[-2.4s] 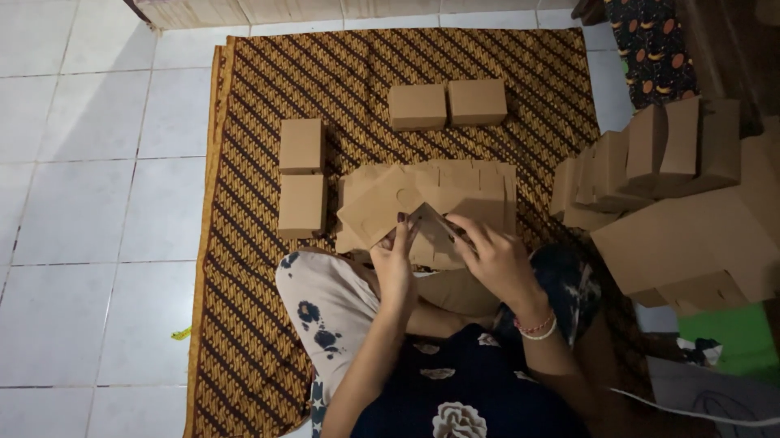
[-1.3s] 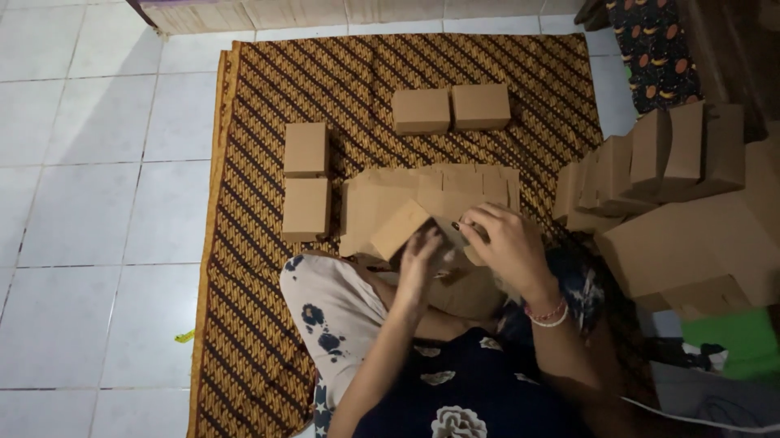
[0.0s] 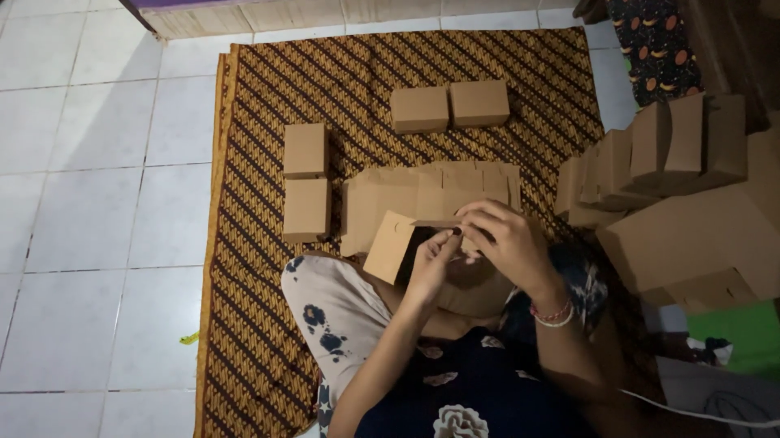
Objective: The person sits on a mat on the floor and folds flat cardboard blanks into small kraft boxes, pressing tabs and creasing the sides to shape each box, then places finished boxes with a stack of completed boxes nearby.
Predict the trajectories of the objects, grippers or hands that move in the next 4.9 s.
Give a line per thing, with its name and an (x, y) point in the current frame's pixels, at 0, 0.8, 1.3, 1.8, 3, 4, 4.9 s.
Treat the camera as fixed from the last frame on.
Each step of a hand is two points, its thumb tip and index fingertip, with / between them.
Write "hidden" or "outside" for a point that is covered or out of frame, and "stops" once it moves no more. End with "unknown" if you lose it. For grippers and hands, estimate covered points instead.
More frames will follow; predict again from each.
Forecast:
kraft cardboard box: (417, 249) (421, 252) (414, 243) (414, 242) (423, 250) (441, 237) (449, 239)
left hand: (461, 231)/(470, 241) (458, 236)/(466, 249) (456, 241)/(468, 232) (455, 240)/(467, 238) (443, 240)/(451, 239) (389, 226)/(393, 225) (375, 232)/(381, 229)
right hand: (463, 226)/(465, 230) (460, 228)/(463, 229) (464, 226)/(466, 223) (468, 224)/(464, 221) (463, 233)/(462, 234) (510, 221)/(517, 179) (518, 219)/(517, 204)

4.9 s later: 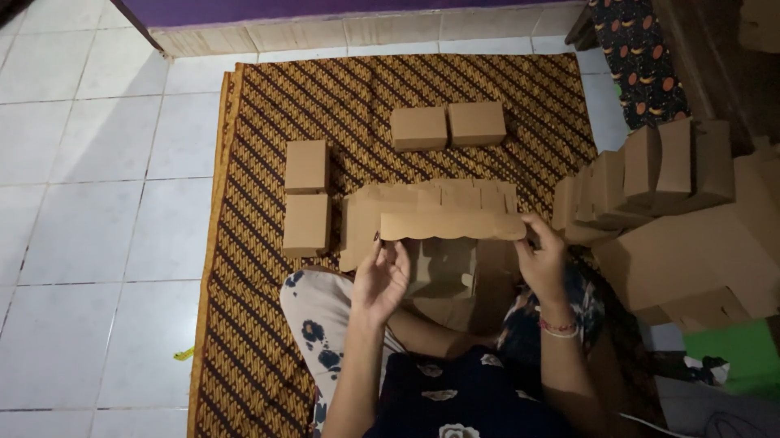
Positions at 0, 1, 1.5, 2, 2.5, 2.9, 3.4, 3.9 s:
kraft cardboard box: (448, 249) (450, 254) (448, 248) (446, 249) (446, 244) (431, 242) stops
left hand: (375, 242)/(382, 239) (444, 232)/(449, 235) (443, 235)/(445, 244) (450, 242)/(447, 247) (451, 243)/(447, 232) (453, 247)/(451, 232) (455, 246)/(452, 231) (454, 246)/(446, 230)
right hand: (516, 231)/(515, 216) (477, 232)/(477, 229) (479, 229)/(477, 226) (483, 227)/(480, 227) (480, 229)/(480, 229) (475, 228)/(476, 227) (473, 231)/(476, 230) (468, 233)/(471, 232)

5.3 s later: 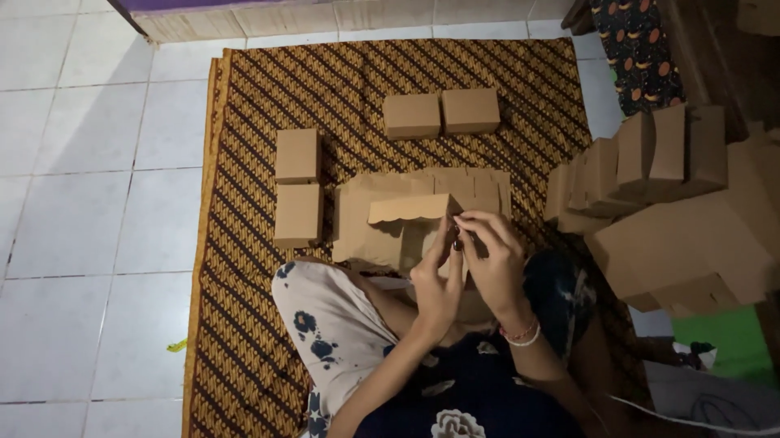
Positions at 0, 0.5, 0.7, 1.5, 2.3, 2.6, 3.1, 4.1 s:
kraft cardboard box: (417, 234) (414, 231) (411, 245) (443, 214) (402, 236) (404, 236) (406, 240) (395, 232)
left hand: (456, 244)/(443, 213) (462, 248)/(456, 218) (452, 252)/(458, 228) (357, 263)/(330, 225) (321, 252)/(325, 230) (318, 254)/(344, 239) (376, 239)/(346, 236) (365, 237)/(325, 233)
right hand: (459, 228)/(455, 220) (465, 237)/(474, 187) (461, 237)/(466, 184) (520, 211)/(517, 173) (485, 238)/(475, 195) (484, 245)/(477, 198) (473, 258)/(463, 212) (452, 262)/(427, 225)

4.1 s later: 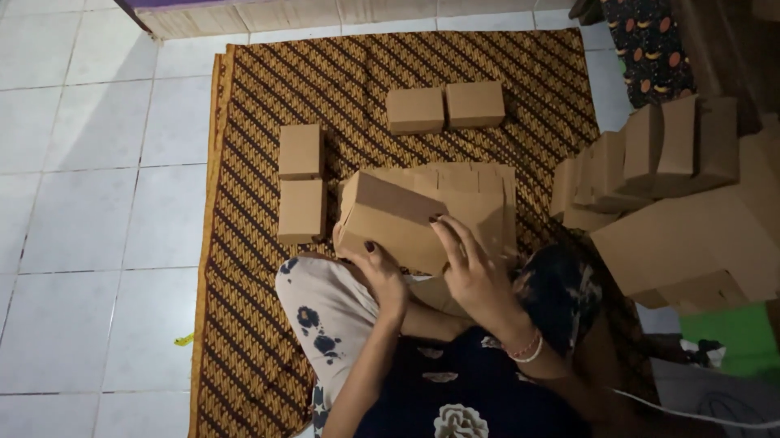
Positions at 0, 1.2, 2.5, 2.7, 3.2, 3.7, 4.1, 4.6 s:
kraft cardboard box: (396, 225) (427, 226) (467, 122) (471, 135) stops
flat die-cut cardboard blank: (457, 195) (457, 195) (457, 195) (457, 195) (457, 195) (419, 206) (435, 194) (402, 207)
left hand: (368, 232)/(329, 229) (404, 258)/(375, 227) (419, 276)/(405, 262) (419, 277)/(406, 261) (414, 277)/(401, 264) (415, 285)/(407, 272) (418, 271)/(403, 249) (439, 243)/(392, 207)
right hand: (454, 256)/(429, 219) (464, 246)/(481, 232) (488, 141)/(497, 136) (488, 148)/(503, 142) (461, 229)/(498, 215) (475, 218)/(485, 213) (481, 205)/(490, 192) (441, 277)/(433, 256)

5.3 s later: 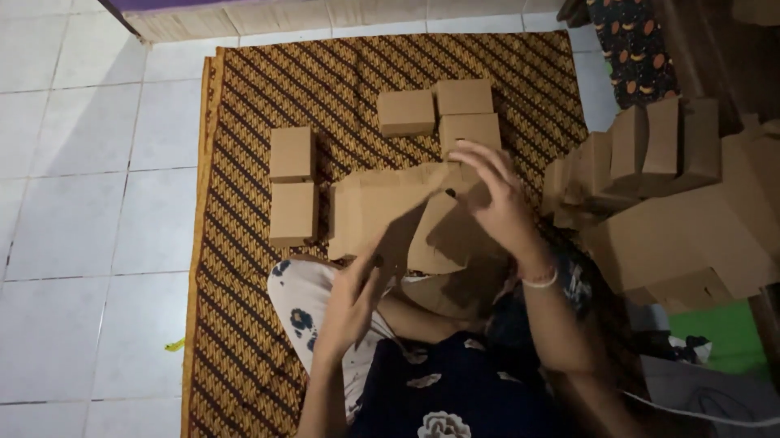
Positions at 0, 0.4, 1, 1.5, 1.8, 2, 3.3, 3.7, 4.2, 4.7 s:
flat die-cut cardboard blank: (420, 231) (415, 241) (413, 238) (398, 208) (395, 216) (394, 218) (391, 216) (392, 223) (398, 221) (402, 224)
left hand: (380, 267)/(386, 233) (364, 263)/(348, 238) (397, 247)/(389, 238) (417, 247)/(417, 223) (421, 254)/(421, 230) (425, 250)/(417, 226) (425, 243)/(417, 223) (430, 250)/(422, 228) (443, 253)/(427, 221) (438, 255)/(433, 228)
right hand: (456, 189)/(448, 153) (466, 197)/(462, 193) (475, 214)/(464, 214) (450, 226)/(453, 227) (447, 228)/(450, 230) (448, 230)/(451, 230) (447, 230)/(444, 233) (445, 231)/(441, 232) (449, 229)/(449, 231) (469, 216)/(468, 220)

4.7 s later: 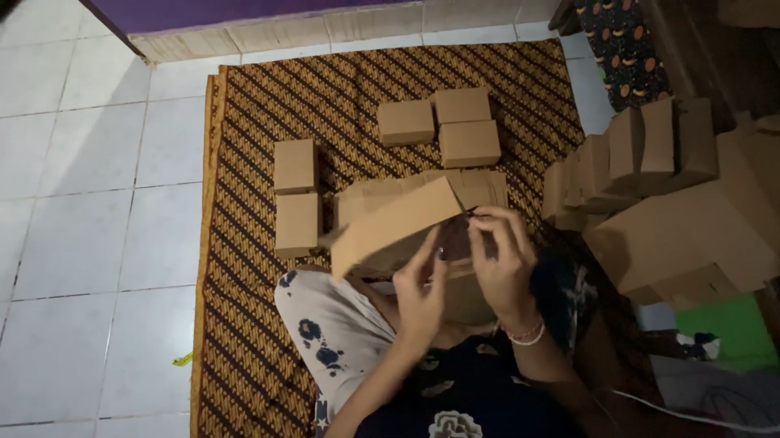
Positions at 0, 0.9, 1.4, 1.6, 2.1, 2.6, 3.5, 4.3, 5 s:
flat die-cut cardboard blank: (405, 231) (438, 224) (411, 218) (409, 219) (400, 234) (417, 250) (394, 252) (395, 245) (392, 242)
left hand: (442, 259)/(436, 234) (404, 260)/(402, 243) (442, 276)/(441, 269) (436, 279)/(430, 286) (439, 271)/(436, 260) (449, 245)/(448, 248) (436, 243)/(438, 227) (437, 236)/(431, 224) (431, 245)/(430, 247)
right hand: (470, 220)/(470, 224) (529, 205)/(530, 203) (461, 254)/(457, 228) (425, 275)/(424, 265) (442, 239)/(436, 242) (468, 218)/(459, 222) (456, 227)/(454, 227) (462, 228)/(460, 226) (464, 236)/(463, 228)

